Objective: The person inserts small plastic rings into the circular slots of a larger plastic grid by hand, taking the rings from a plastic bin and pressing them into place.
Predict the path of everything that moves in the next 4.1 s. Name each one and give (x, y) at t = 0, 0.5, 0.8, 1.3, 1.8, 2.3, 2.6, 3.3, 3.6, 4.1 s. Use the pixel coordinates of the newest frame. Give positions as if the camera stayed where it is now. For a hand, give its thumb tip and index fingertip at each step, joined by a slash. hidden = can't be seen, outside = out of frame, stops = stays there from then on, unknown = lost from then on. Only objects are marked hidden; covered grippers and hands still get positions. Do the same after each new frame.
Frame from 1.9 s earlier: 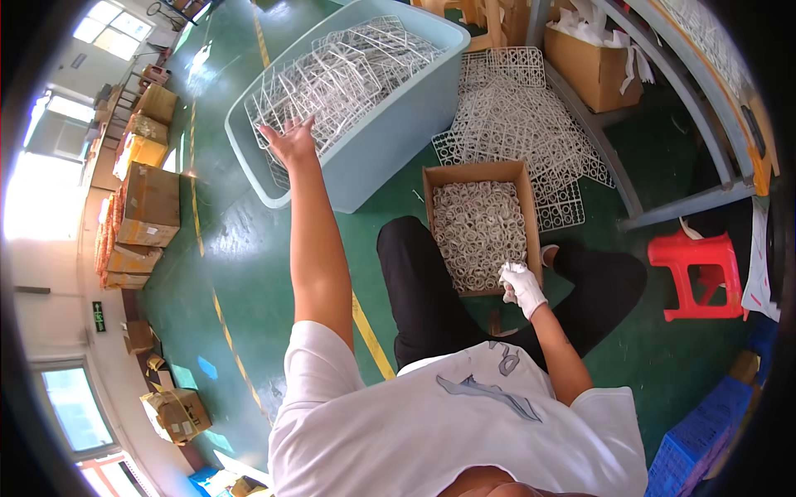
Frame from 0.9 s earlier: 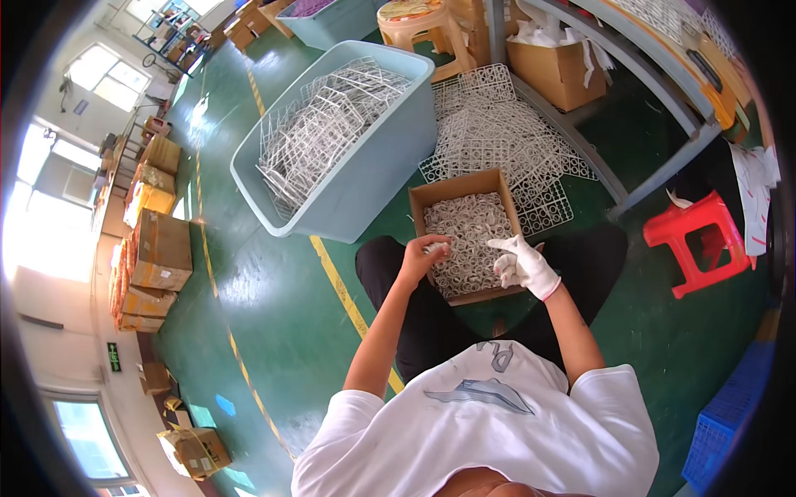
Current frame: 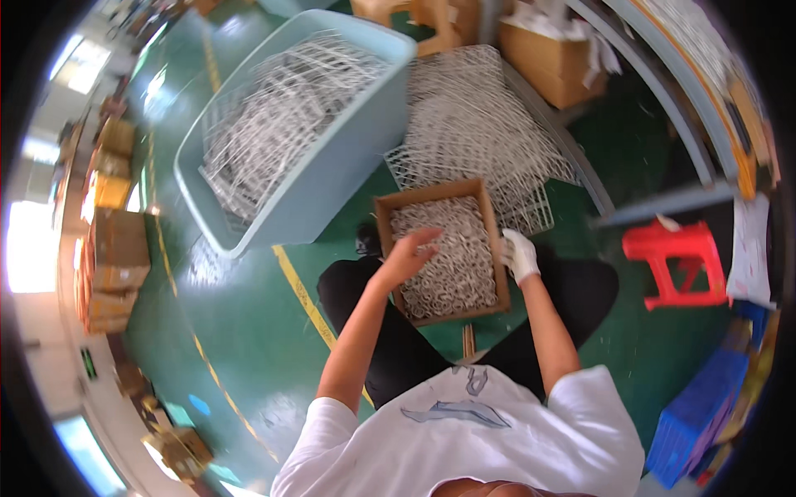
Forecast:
bunch of empty white grid frames: hidden (336, 69) (348, 71) (345, 58) (343, 62) (355, 70) (344, 66) (353, 56) (364, 56) (355, 54)
left hand: (437, 249)/(441, 231) (269, 161)/(260, 138) (287, 140)/(281, 111) (331, 136)/(340, 125) (290, 154)/(292, 149) (307, 153)/(320, 131) (320, 161)/(331, 137) (341, 125)/(345, 119) (315, 118)/(312, 122) (351, 120)/(366, 112)
right hand: (510, 229)/(505, 230) (391, 96)/(384, 81) (348, 115)/(346, 114) (375, 88)/(368, 84) (357, 104)/(356, 97) (385, 103)/(378, 106) (369, 109)/(364, 109) (372, 96)/(375, 97) (379, 94)/(383, 96) (372, 99)/(379, 96)

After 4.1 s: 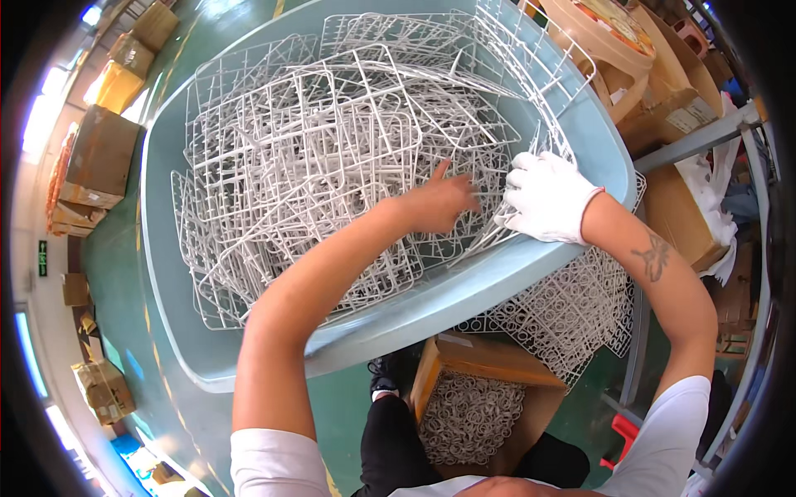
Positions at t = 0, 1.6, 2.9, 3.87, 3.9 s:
empty white plastic grid frame: (311, 143) (311, 143) (312, 117) (419, 151) (429, 153)
bunch of empty white grid frames: (537, 118) (538, 147) (558, 132) (569, 140) (566, 138)
left hand: (450, 208)/(479, 207) (465, 201)/(476, 153) (250, 155)/(260, 170) (392, 167)/(360, 141) (396, 175)/(367, 151)
right hand: (514, 220)/(523, 211) (503, 237)/(509, 228) (530, 232)/(529, 227) (531, 229)/(538, 226) (529, 229)/(535, 225)

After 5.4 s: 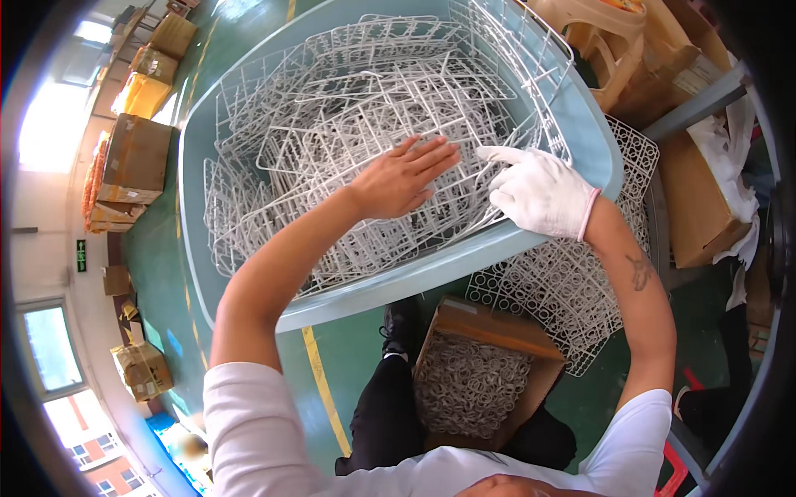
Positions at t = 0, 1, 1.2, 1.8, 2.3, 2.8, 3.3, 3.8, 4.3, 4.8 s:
bunch of empty white grid frames: (535, 106) (536, 115) (528, 110) (526, 111) (530, 97) (538, 92) (507, 109) stops
left hand: (430, 191)/(460, 156) (440, 200)/(469, 179) (441, 190)/(465, 174) (442, 187)/(466, 164) (480, 211)/(516, 168) (481, 218)/(524, 198) (394, 184)/(399, 142) (396, 225)/(391, 155) (381, 205)/(382, 132) (445, 455)/(475, 440)
right hand: (506, 195)/(516, 199) (485, 192)/(493, 189) (465, 178)/(474, 160) (486, 66)/(470, 69) (477, 59)/(472, 70) (414, 164)/(409, 171) (647, 436)/(627, 323) (501, 430)/(494, 420) (548, 438)/(554, 431) (577, 317)/(582, 308)

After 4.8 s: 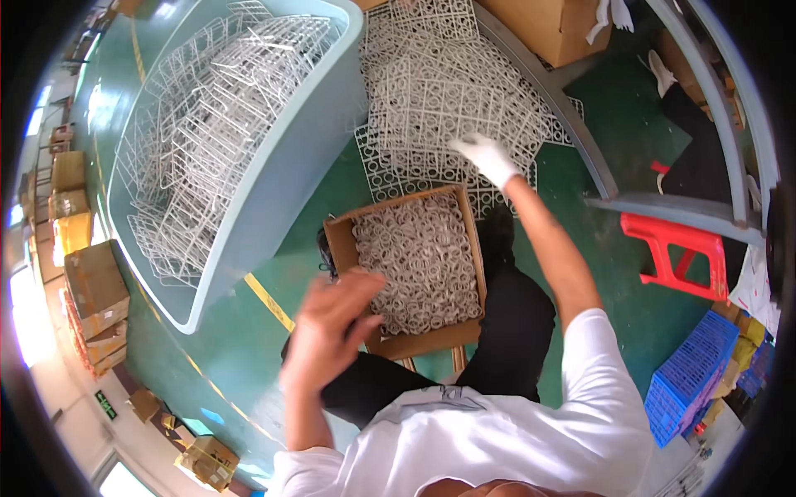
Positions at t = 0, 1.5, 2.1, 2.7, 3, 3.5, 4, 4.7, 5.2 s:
white plastic grid with rings: (435, 124) (390, 236) (420, 129) (420, 143) (423, 149) (440, 142) (470, 129) (458, 132) (462, 131)
stack of white ring grids: (448, 106) (448, 106) (448, 106) (471, 111) (473, 121) (461, 107) (465, 110) (451, 109) (454, 111)
left hand: (365, 310)/(369, 272) (347, 251)/(355, 232) (400, 110)/(403, 111) (412, 168)/(398, 184) (409, 167)/(403, 171) (418, 146)/(382, 149) (433, 120)/(396, 114) (422, 136)/(395, 130) (427, 126)/(404, 120)
right hand: (453, 144)/(466, 140) (495, 245)/(504, 225) (493, 112)/(507, 95) (467, 112)/(474, 102) (473, 135)/(484, 118) (493, 126)/(511, 103) (506, 121)/(510, 111) (496, 119)/(505, 113) (507, 109)/(513, 108)

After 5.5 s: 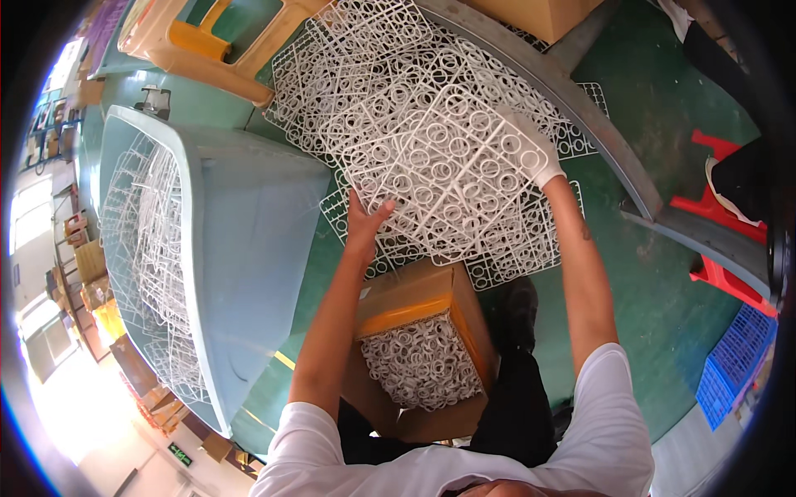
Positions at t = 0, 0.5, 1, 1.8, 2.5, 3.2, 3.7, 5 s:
white plastic grid with rings: (463, 171) (484, 180) (429, 191) (637, 213) (437, 373) (425, 383) (392, 407) (354, 479)
stack of white ring grids: (417, 168) (403, 175) (365, 173) (465, 220) (367, 405) (384, 412) (374, 385) outside
left hand: (395, 200)/(370, 181) (384, 203)/(355, 172) (348, 234)/(324, 206) (330, 478)/(290, 383) (369, 420)/(339, 395) (363, 381)/(341, 359) (384, 410)/(336, 406) (337, 477)/(332, 461)
right hand: (518, 141)/(509, 131) (506, 145)/(510, 132) (463, 175)/(472, 143) (674, 185)/(665, 161) (478, 336)/(482, 301) (452, 365)/(467, 308) (428, 331)/(440, 295) (418, 496)/(423, 487)

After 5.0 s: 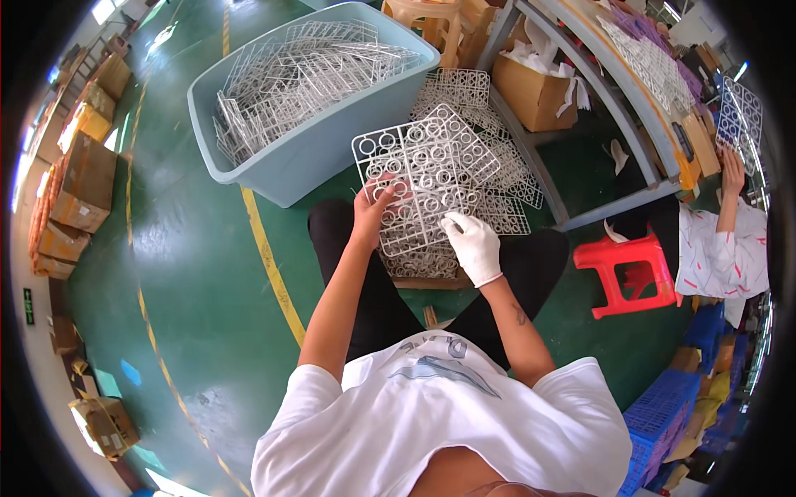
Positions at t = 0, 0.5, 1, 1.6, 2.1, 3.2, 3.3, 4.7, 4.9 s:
white plastic grid with rings: (410, 186) (434, 212) (420, 152) (392, 170) (409, 182) (411, 178) (412, 180) (423, 188) (437, 209)
left hand: (391, 187)/(393, 178) (403, 189)/(419, 186) (417, 201)/(405, 167) (382, 184)/(387, 168) (392, 189)/(394, 181) (398, 185)/(401, 182) (398, 186)/(401, 183) (415, 202)/(421, 198) (418, 215)/(421, 214)
right hand: (446, 223)/(452, 218) (475, 171)/(473, 166) (454, 204)/(446, 197) (454, 204)/(459, 200) (458, 216)/(455, 223) (439, 205)/(442, 213) (436, 208)/(440, 215) (448, 169)/(439, 187) (457, 202)/(470, 208)

